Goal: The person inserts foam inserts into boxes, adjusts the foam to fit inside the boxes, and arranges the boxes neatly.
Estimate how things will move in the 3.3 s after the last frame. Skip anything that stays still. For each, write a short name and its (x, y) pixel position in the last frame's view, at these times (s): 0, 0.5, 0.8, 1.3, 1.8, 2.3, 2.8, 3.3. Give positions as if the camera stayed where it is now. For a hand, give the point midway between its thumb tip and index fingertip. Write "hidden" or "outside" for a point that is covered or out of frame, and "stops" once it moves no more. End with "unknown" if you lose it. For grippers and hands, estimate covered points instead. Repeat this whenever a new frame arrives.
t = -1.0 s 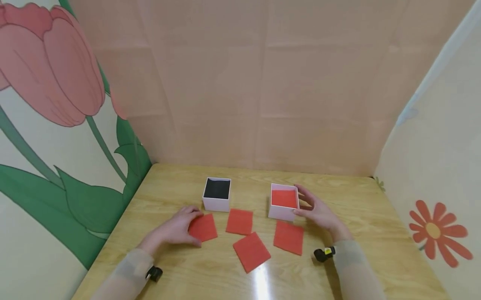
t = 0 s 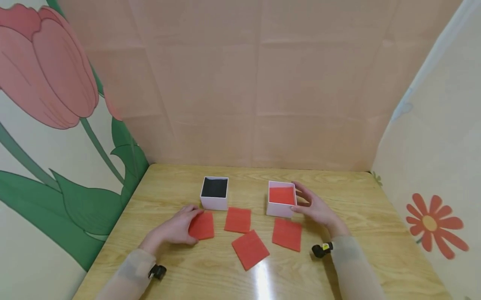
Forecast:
red square foam sheet: (201, 226) (202, 223) (209, 225) (227, 224) (250, 212) (272, 199) (282, 192) (284, 192)
left hand: (210, 225) (213, 223) (218, 225) (235, 224) (260, 212) (279, 199) (289, 192) (292, 191)

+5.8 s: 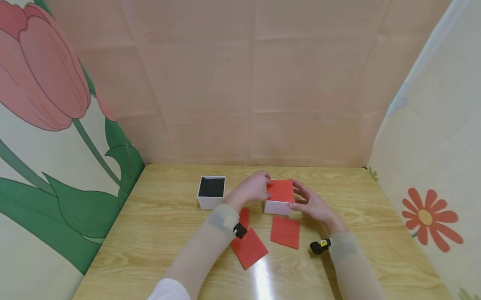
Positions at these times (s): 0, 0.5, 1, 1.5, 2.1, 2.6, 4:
left hand: (281, 190) (292, 187) (302, 192) (302, 194) (300, 197) (299, 198) (285, 194)

